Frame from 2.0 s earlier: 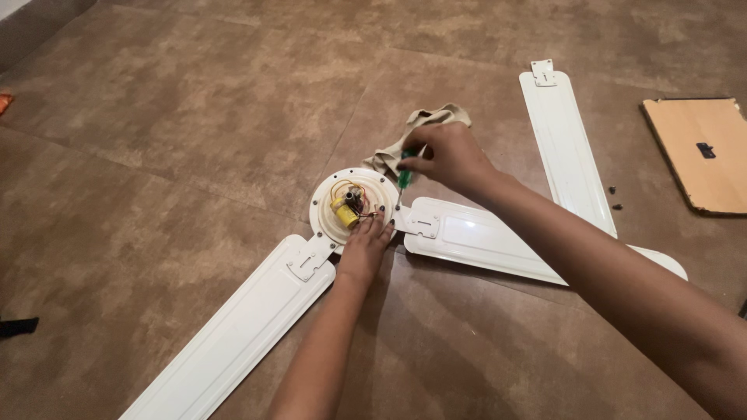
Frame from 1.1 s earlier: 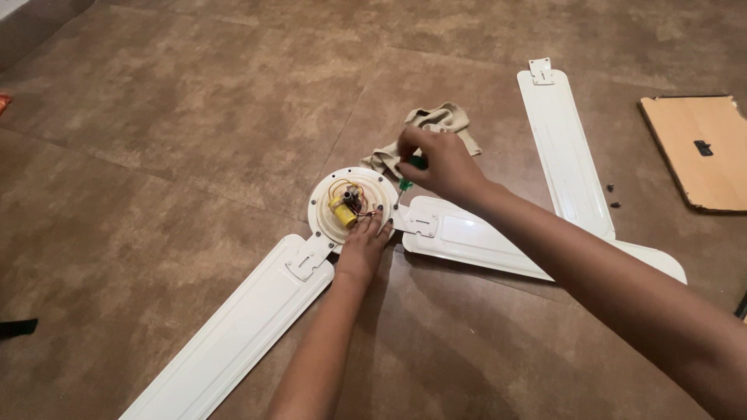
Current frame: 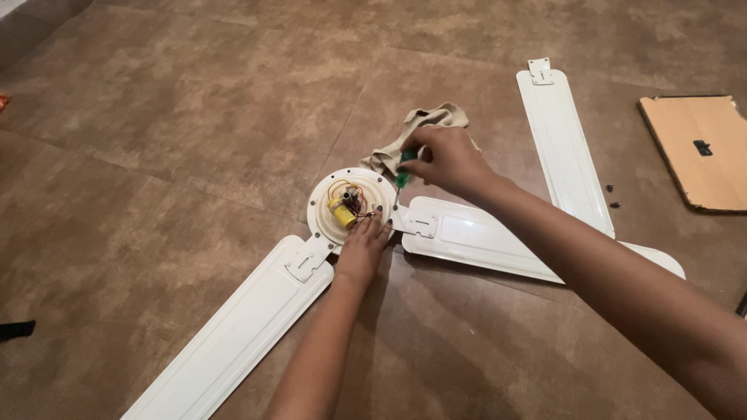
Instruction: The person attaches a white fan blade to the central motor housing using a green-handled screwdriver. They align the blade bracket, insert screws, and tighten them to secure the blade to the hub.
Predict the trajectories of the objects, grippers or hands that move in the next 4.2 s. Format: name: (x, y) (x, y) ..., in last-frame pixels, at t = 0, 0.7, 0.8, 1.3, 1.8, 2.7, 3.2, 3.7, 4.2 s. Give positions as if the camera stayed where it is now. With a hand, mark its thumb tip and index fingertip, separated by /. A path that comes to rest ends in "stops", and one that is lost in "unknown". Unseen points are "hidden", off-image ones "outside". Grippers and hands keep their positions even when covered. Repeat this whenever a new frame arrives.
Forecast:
right hand: (409, 169)/(410, 156) (403, 171)/(404, 149) (402, 172)/(412, 159) (413, 165)/(407, 150) (417, 167)/(392, 154) (405, 175)/(419, 165) (411, 158)/(399, 143) (391, 186)/(393, 170) (400, 175)/(410, 157)

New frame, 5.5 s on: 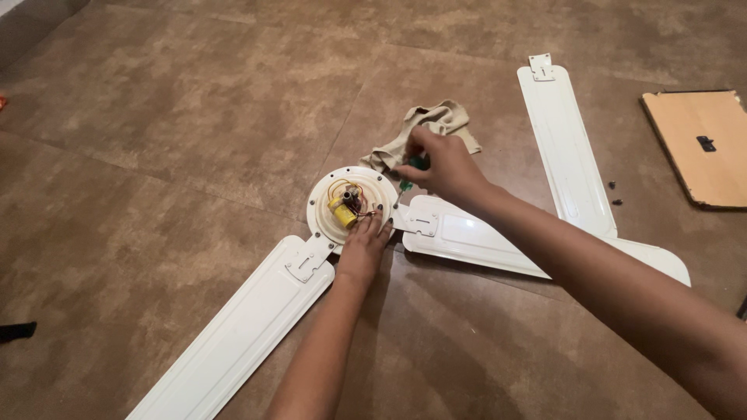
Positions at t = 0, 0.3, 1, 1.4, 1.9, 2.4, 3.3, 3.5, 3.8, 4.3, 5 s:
right hand: (399, 170)/(414, 157) (410, 163)/(393, 149) (404, 159)/(420, 147) (408, 188)/(413, 184) (408, 188)/(412, 187) (405, 217)/(416, 212) (406, 188)/(399, 161) (415, 181)/(402, 176) (414, 169)/(412, 170) (427, 169)/(413, 162) (428, 178)/(436, 178)

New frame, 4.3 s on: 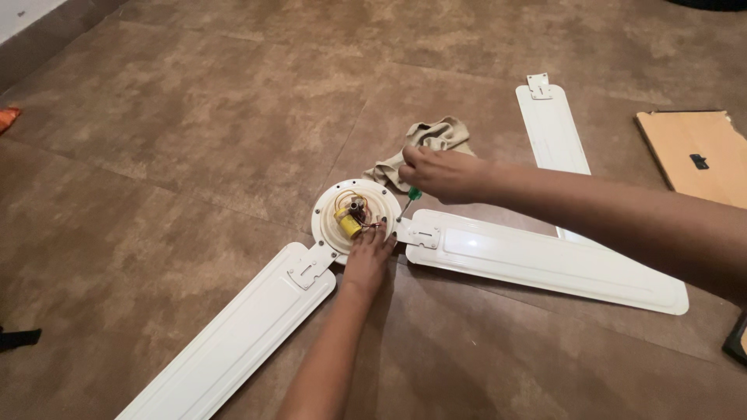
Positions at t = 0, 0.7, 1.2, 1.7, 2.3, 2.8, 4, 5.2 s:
right hand: (429, 179)/(415, 171) (429, 188)/(437, 187) (438, 175)/(419, 176) (440, 178)/(424, 179) (442, 181)/(430, 183) (418, 199)/(422, 187) (414, 195)/(416, 191) (410, 184)/(422, 183)

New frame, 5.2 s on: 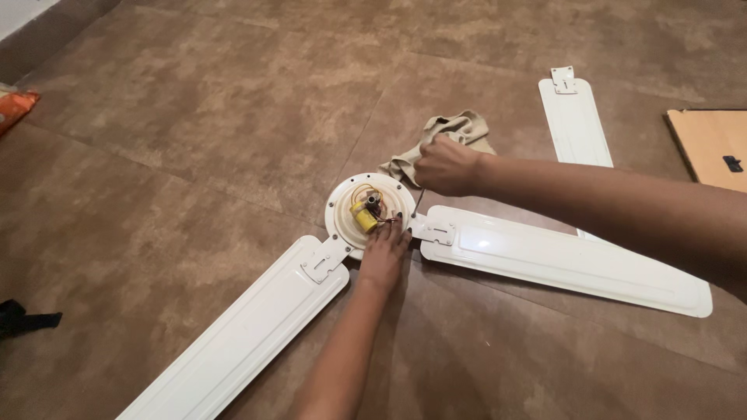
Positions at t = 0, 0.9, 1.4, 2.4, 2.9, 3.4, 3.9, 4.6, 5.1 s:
green-handled screwdriver: hidden (430, 197) (445, 194) (434, 197) (419, 199) hidden hidden (426, 210) (462, 226)
right hand: (429, 178)/(441, 178) (444, 186)/(443, 182) (461, 193)/(458, 191) (448, 195)/(451, 191) (435, 182)/(445, 181) (431, 203)/(441, 202) (421, 202)/(425, 201) (442, 206)/(444, 203) (461, 250)/(460, 200)

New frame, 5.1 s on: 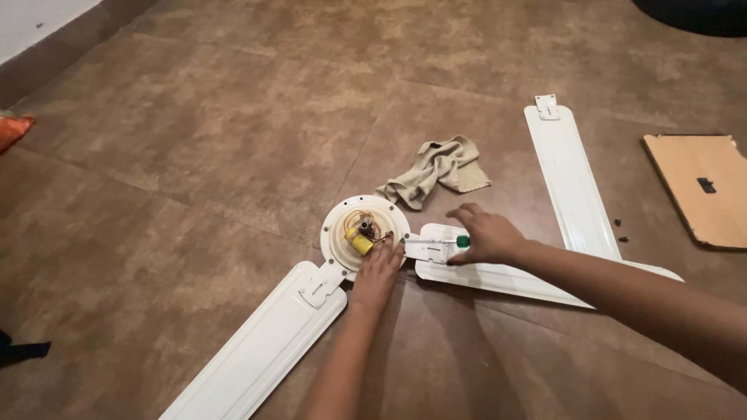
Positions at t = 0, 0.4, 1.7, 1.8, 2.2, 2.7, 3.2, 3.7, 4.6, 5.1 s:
green-handled screwdriver: (453, 241) (460, 259) (494, 258) (500, 244) (468, 277) (474, 263) (469, 337) (456, 335) (455, 334) (449, 353)
left hand: (387, 269)/(398, 244) (385, 270)/(393, 244) (399, 316)/(397, 286) (402, 328)/(392, 293) (383, 348)/(362, 313) (300, 346)/(268, 322) (266, 332)/(238, 310) (299, 316)/(286, 307) (298, 333)/(273, 321) (297, 315)/(289, 295)
right hand: (452, 264)/(450, 216) (469, 291)/(444, 226) (491, 270)/(494, 224) (500, 256)/(500, 227) (480, 285)/(471, 268) (480, 270)/(474, 248) (473, 347)/(450, 298) (470, 342)/(447, 300) (469, 345)/(448, 301) (467, 357)/(444, 313)

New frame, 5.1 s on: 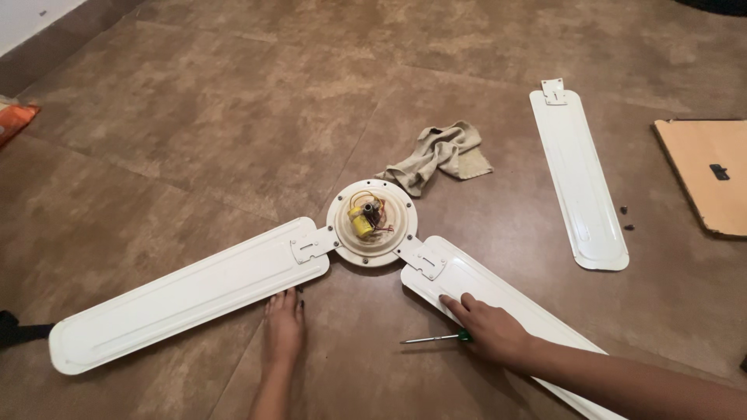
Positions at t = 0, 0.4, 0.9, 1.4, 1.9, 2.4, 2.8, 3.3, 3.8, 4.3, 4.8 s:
green-handled screwdriver: (452, 337) (457, 330) (458, 330) (460, 323) (460, 316) (453, 262) (451, 254) (448, 250) stops
small dark screw: hidden hidden hidden (356, 285) (363, 286) (371, 257) (384, 245) (390, 238) (392, 233) hidden hidden
left hand: (299, 301)/(291, 281) (294, 314)/(298, 291) (338, 311)/(343, 291) (358, 300)/(359, 291) (363, 291)/(360, 286) (370, 260)/(372, 253) (383, 249)/(381, 241) (388, 241)/(388, 230) (391, 235)/(392, 224) (386, 240)/(393, 237) (392, 244)/(394, 244)
right hand: (470, 340)/(446, 298) (471, 336)/(448, 291) (470, 340)/(446, 289) (474, 329)/(449, 285) (472, 324)/(449, 279) (458, 279)/(455, 268) (458, 273)/(452, 265) (455, 268)/(450, 261) stops

